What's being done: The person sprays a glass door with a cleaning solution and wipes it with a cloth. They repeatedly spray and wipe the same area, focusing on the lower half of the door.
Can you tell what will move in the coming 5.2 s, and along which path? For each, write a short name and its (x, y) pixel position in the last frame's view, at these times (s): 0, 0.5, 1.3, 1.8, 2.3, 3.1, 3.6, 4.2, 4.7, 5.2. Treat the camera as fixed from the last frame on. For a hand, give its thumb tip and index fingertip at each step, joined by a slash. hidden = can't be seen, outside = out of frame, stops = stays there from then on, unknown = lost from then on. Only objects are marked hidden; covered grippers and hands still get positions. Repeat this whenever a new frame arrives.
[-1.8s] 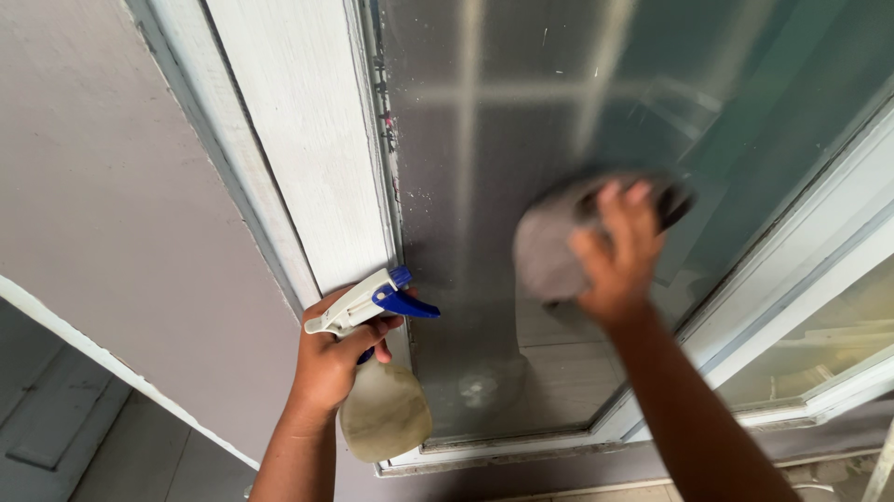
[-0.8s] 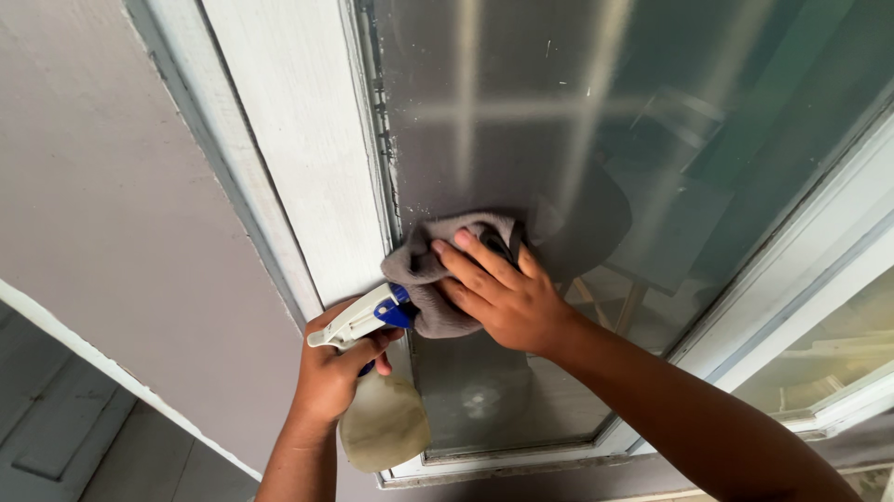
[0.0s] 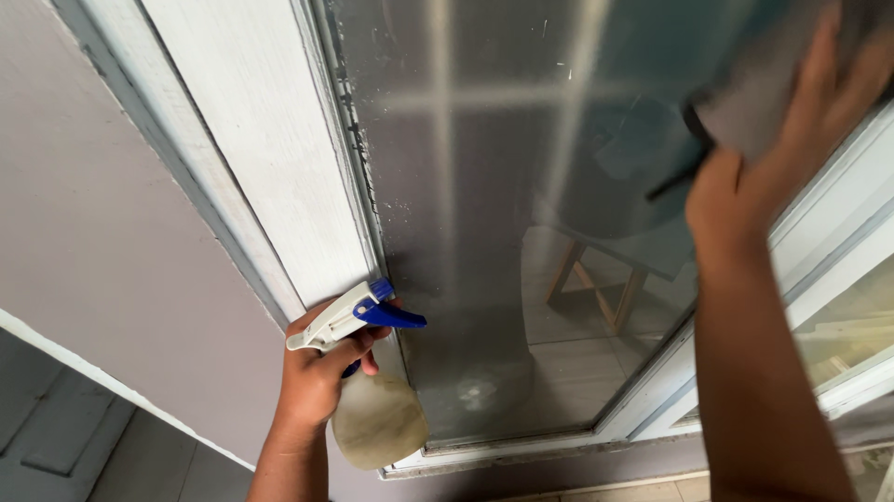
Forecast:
gray cleaning cloth: (775, 86) (682, 261) (528, 297) (703, 104) (516, 334) (568, 165) (635, 291) (532, 161) (622, 259) (587, 30)
right hand: (750, 127)/(812, 51) (659, 272)/(702, 239) (513, 296)/(503, 282) (635, 140)/(684, 87) (511, 339)/(506, 335) (551, 190)/(546, 160) (607, 288)/(628, 271) (526, 174)/(502, 148) (581, 284)/(627, 236) (596, 49)/outside

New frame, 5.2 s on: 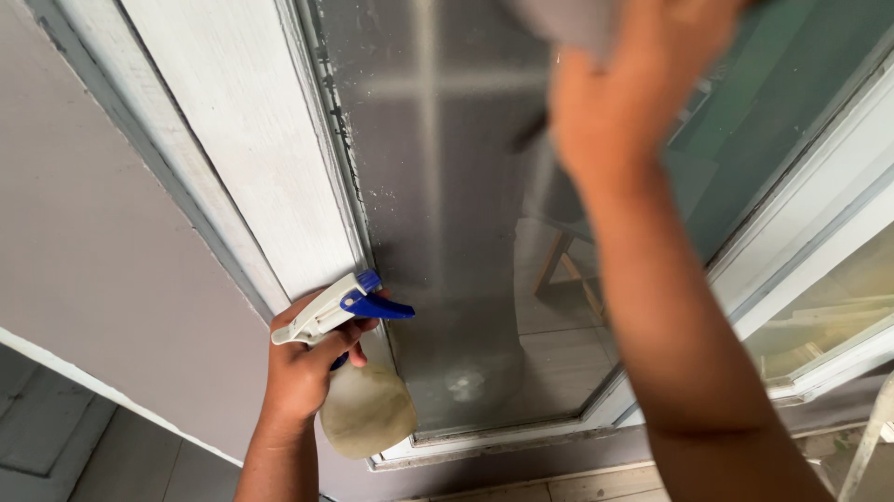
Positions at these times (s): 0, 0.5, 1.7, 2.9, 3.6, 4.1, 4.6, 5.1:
gray cleaning cloth: (587, 20) (487, 266) (579, 313) (621, 301) (473, 256) (634, 257) (494, 67) (484, 281)
right hand: (595, 40)/outside (489, 269)/(469, 253) (558, 316)/(571, 292) (591, 309)/(617, 284) (480, 274)/(464, 252) (586, 279)/(628, 229) (498, 85)/outside (491, 283)/(465, 272)

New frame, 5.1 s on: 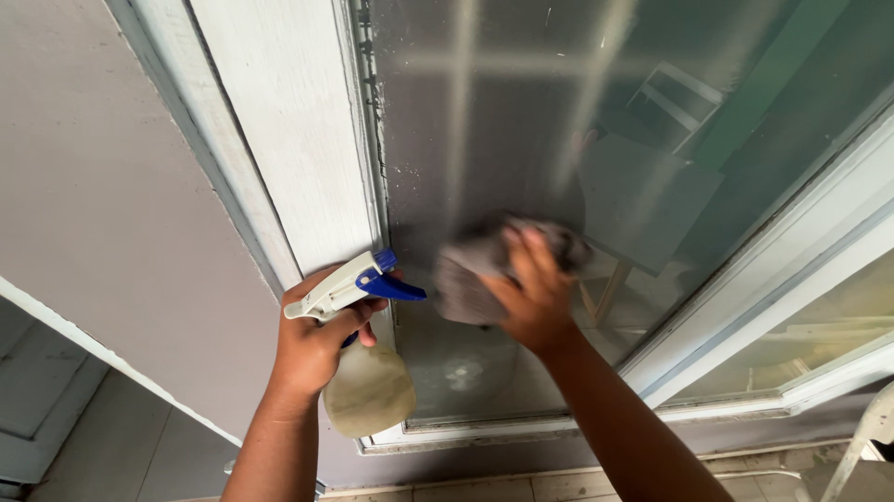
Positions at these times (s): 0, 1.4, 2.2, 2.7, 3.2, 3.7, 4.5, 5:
gray cleaning cloth: (500, 268) (558, 89) (690, 279) (753, 130) (435, 203) (767, 135) (646, 191) (475, 233)
right hand: (506, 270)/(481, 258) (598, 98)/(541, 67) (659, 284)/(701, 253) (677, 158)/(745, 119) (450, 221)/(420, 211) (707, 176)/(760, 118) (612, 218)/(641, 172) (498, 237)/(468, 234)

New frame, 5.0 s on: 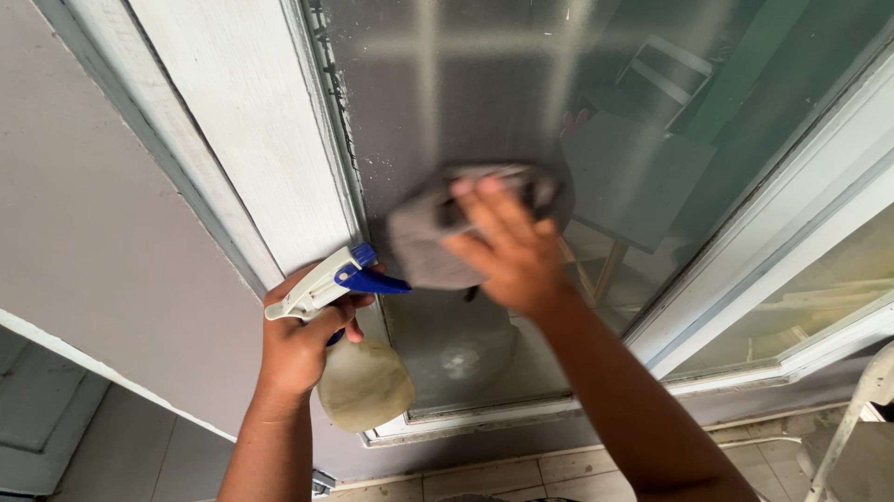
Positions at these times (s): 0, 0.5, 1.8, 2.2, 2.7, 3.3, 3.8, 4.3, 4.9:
gray cleaning cloth: (461, 226) (693, 242) (598, 234) (675, 262) (454, 292) (565, 278) (659, 289) (442, 329) (569, 300)
right hand: (485, 229)/(454, 227) (660, 255)/(692, 220) (563, 248)/(587, 220) (639, 271)/(675, 242) (443, 310)/(441, 295) (537, 282)/(548, 263) (609, 304)/(648, 276) (441, 344)/(435, 344) (550, 305)/(565, 287)

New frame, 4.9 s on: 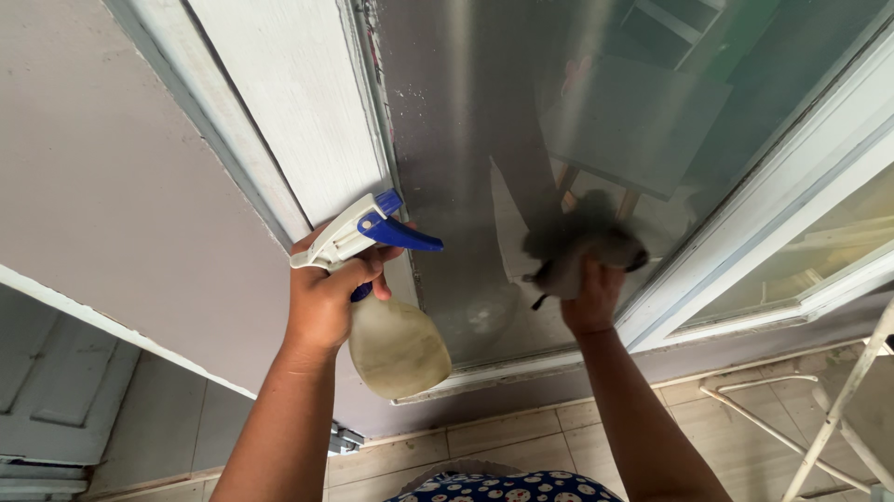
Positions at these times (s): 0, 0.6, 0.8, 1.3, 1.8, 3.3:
gray cleaning cloth: (587, 261) (593, 265) (500, 290) (501, 315) (632, 287) (430, 114)
left hand: (362, 268)/(388, 229) (364, 264)/(389, 224) (363, 265)/(387, 224) (363, 269)/(385, 230) (363, 267)/(387, 226) (349, 278)/(366, 244)
right hand: (567, 266)/(582, 247) (569, 282)/(592, 254) (498, 312)/(488, 298) (512, 329)/(504, 324) (595, 296)/(638, 283) (464, 128)/(400, 97)

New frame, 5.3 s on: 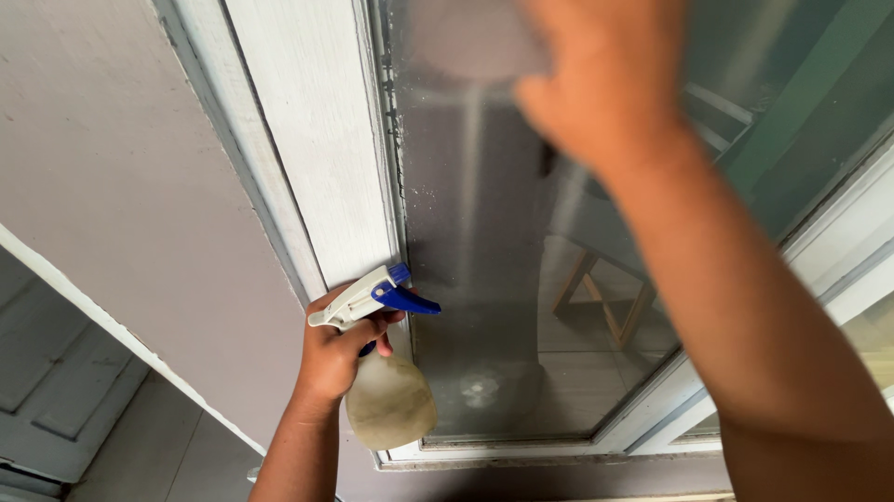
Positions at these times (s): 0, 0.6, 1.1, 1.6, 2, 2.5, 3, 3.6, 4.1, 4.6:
gray cleaning cloth: (496, 35) (630, 270) (756, 38) (467, 219) (618, 284) (719, 64) (474, 251) (676, 277) (520, 237) (603, 345)
right hand: (541, 64)/outside (600, 271)/(617, 258) (758, 45)/outside (490, 231)/(435, 211) (593, 290)/(598, 272) (713, 72)/outside (487, 279)/(452, 250) (653, 285)/(684, 254) (520, 283)/(501, 232) (588, 345)/(597, 328)

